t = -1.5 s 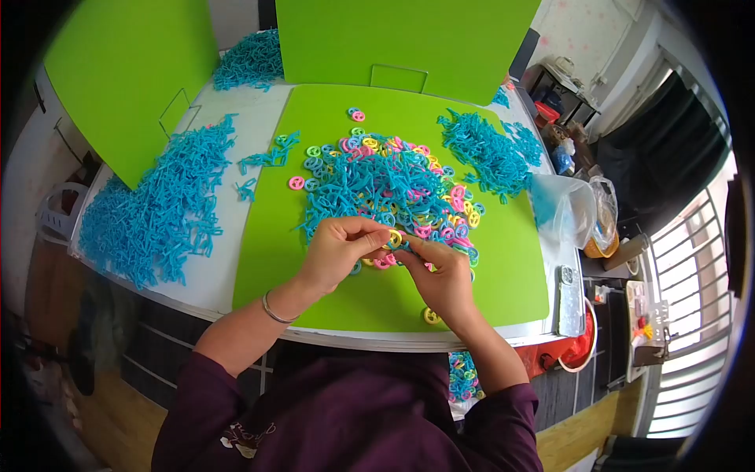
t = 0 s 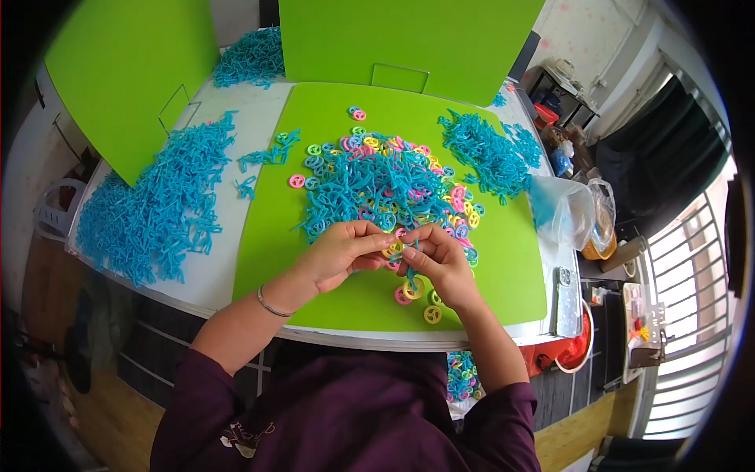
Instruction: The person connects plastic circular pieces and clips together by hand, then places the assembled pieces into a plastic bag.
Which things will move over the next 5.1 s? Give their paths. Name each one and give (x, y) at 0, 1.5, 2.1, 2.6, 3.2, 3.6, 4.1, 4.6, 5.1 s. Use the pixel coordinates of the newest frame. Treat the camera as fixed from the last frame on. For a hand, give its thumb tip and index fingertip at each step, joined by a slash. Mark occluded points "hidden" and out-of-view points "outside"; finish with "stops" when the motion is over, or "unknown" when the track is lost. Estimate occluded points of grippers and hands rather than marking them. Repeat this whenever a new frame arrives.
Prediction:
yellow plastic wheel: (413, 288) (422, 273) hidden hidden hidden hidden hidden hidden hidden
yellow plastic wheel: (393, 247) (412, 234) hidden hidden hidden hidden hidden hidden hidden
teal plastic clip: (410, 267) (424, 252) hidden hidden hidden hidden hidden hidden hidden
teal plastic clip: hidden hidden hidden (371, 235) (430, 231) (434, 221) (412, 232) (404, 239) (399, 248)
pink plastic wheel: hidden hidden hidden hidden hidden (383, 254) (386, 221) (391, 227) (392, 233)
left hand: (386, 236)/(388, 243) (345, 189)/(339, 219) (343, 259)/(341, 233) (371, 230)/(374, 194) (389, 257)/(394, 234) (382, 260)/(378, 246) (380, 222)/(386, 217) (379, 222)/(387, 220) (382, 228)/(387, 227)
right hand: (407, 252)/(406, 243) (433, 231)/(422, 231) (497, 381)/(484, 355) (374, 263)/(382, 220) (433, 231)/(430, 221) (434, 229)/(429, 225) (418, 235)/(410, 222) (413, 234)/(393, 221) (395, 246)/(396, 217)

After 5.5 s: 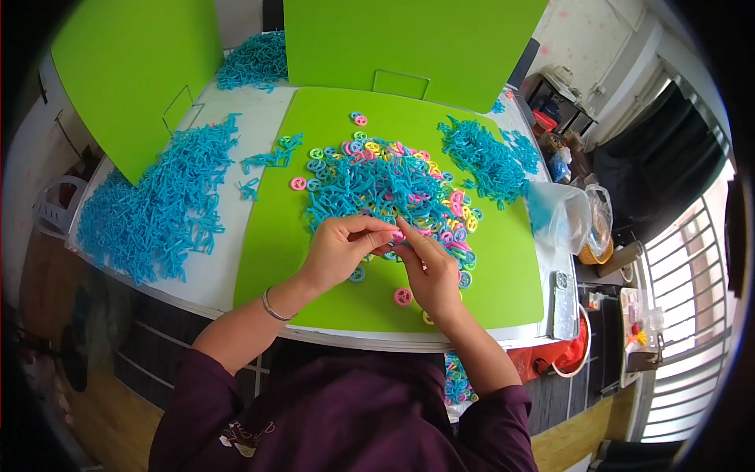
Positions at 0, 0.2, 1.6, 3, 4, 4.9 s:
teal plastic clip: (399, 245) (394, 249) (425, 252) (413, 245) hidden hidden
pink plastic wheel: (396, 237) (394, 236) (428, 274) (396, 263) hidden hidden
teal plastic clip: hidden hidden hidden hidden (389, 243) (428, 234)
left hand: (388, 235)/(393, 230) (388, 232)/(393, 221) (404, 244)/(409, 239) (386, 206)/(397, 207) (390, 226)/(391, 227) (391, 229)/(391, 223)
right hand: (398, 252)/(403, 218) (394, 256)/(405, 215) (429, 229)/(424, 239) (411, 255)/(414, 234) (387, 262)/(399, 220) (427, 236)/(421, 224)

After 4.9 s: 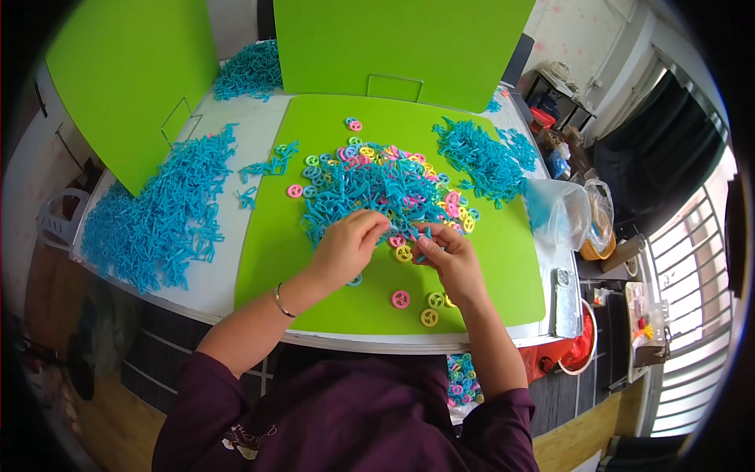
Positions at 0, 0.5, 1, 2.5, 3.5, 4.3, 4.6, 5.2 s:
teal plastic clip: (422, 236) (408, 244) (402, 247) (411, 264) (406, 265) (403, 261) (398, 262) (403, 277)
blue plastic wheel: hidden (390, 241) (391, 243) (409, 286) (405, 281) (397, 277) (394, 275) (400, 291)
blue plastic wheel: (354, 278) (354, 278) hidden (391, 258) (395, 254) (392, 248) (385, 250) (385, 267)
left hand: (385, 232)/(385, 227) (387, 230)/(392, 232) (386, 231)/(392, 233) (389, 242)/(387, 247) (388, 241)/(383, 252) (387, 235)/(381, 242) (383, 233)/(381, 240) (393, 246)/(386, 253)
right hand: (421, 238)/(415, 227) (400, 251)/(398, 234) (399, 256)/(401, 232) (403, 258)/(403, 258) (409, 241)/(409, 248) (408, 242)/(405, 244) (401, 251)/(399, 245) (402, 266)/(398, 261)

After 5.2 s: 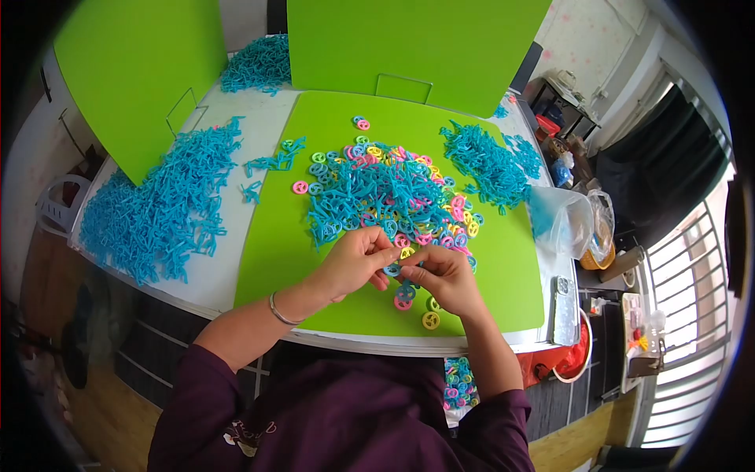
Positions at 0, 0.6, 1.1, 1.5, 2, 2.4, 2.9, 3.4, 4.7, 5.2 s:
teal plastic clip: (408, 280) (426, 273) hidden hidden hidden hidden hidden hidden hidden hidden
blue plastic wheel: (405, 293) (420, 293) hidden hidden hidden hidden hidden hidden hidden hidden
blue plastic wheel: (392, 269) (415, 258) hidden hidden hidden hidden hidden hidden hidden hidden
teal plastic clip: hidden hidden (370, 247) (390, 249) (417, 257) (407, 270) (408, 270) (404, 275) (406, 271) (396, 244)
yellow plastic wheel: hidden hidden hidden hidden hidden (388, 254) (390, 256) (392, 255) (396, 247) (382, 229)
left hand: (399, 248)/(392, 254) (377, 207)/(383, 231) (373, 257)/(364, 245) (383, 253)/(376, 246) (371, 266)/(372, 247) (393, 243)/(391, 250) (389, 243)/(389, 249) (388, 245)/(387, 252) (397, 234)/(389, 255) (382, 209)/(382, 236)
right hand: (407, 268)/(404, 263) (432, 250)/(421, 252) (479, 362)/(468, 339) (394, 260)/(385, 228) (415, 262)/(405, 248) (412, 246)/(404, 252) (399, 258)/(402, 255) (397, 254)/(402, 258) (403, 248)/(405, 244) (410, 266)/(406, 228)

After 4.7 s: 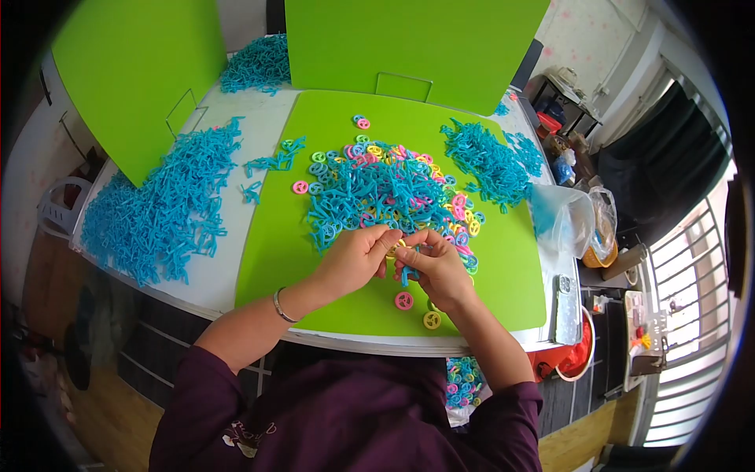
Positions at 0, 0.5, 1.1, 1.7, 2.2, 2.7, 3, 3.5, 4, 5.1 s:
teal plastic clip: (407, 270) (396, 244) (425, 250) (416, 236) (408, 247) (411, 240) (409, 246) (457, 307) (502, 367) hidden
yellow plastic wheel: (396, 247) (382, 229) (413, 229) (408, 258) (401, 259) (394, 260) hidden hidden hidden hidden
yellow plastic wheel: hidden (354, 263) (352, 263) (397, 233) (396, 238) (397, 233) (396, 239) (403, 233) (482, 367) hidden
left hand: (397, 234)/(389, 255) (381, 209)/(382, 236) (364, 257)/(356, 245) (390, 227)/(397, 225) (387, 232)/(392, 231) (389, 229)/(393, 228) (388, 233)/(393, 232) (397, 231)/(405, 221) (349, 250)/(343, 229) (385, 221)/(392, 217)
right hand: (403, 248)/(405, 244) (410, 265)/(406, 227) (428, 253)/(418, 235) (416, 239)/(410, 227) (395, 256)/(400, 232) (401, 243)/(397, 235) (396, 254)/(398, 239) (406, 247)/(411, 226) (498, 378)/(494, 353) (423, 235)/(421, 217)

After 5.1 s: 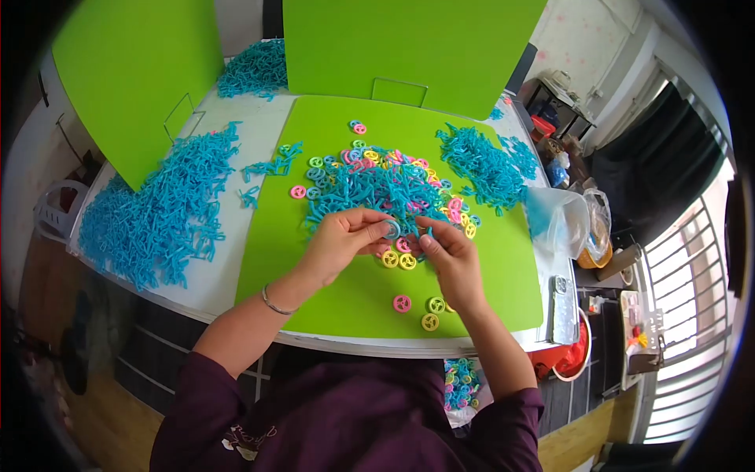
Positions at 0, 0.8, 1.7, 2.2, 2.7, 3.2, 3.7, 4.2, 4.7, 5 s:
teal plastic clip: (427, 235) (411, 249) (410, 249) (409, 251) (406, 254) (478, 248) (490, 252) (441, 253) (427, 258) (422, 263)
blue plastic wheel: (390, 230) (399, 245) (398, 238) (399, 244) (395, 241) (473, 258) (485, 262) (441, 269) (428, 278) (416, 282)
left hand: (383, 225)/(390, 221) (392, 241)/(395, 236) (389, 234)/(398, 230) (391, 237)/(398, 234) (393, 240)/(399, 232) (402, 267)/(404, 256) (455, 271)/(455, 269) (409, 236)/(410, 237) (404, 244)/(411, 239) (400, 246)/(407, 240)
right hand: (421, 238)/(418, 221) (405, 258)/(408, 241) (405, 257)/(408, 236) (405, 259)/(408, 242) (407, 272)/(407, 241) (498, 225)/(490, 220) (506, 226)/(501, 225) (447, 231)/(442, 237) (437, 238)/(431, 243) (431, 243)/(426, 249)

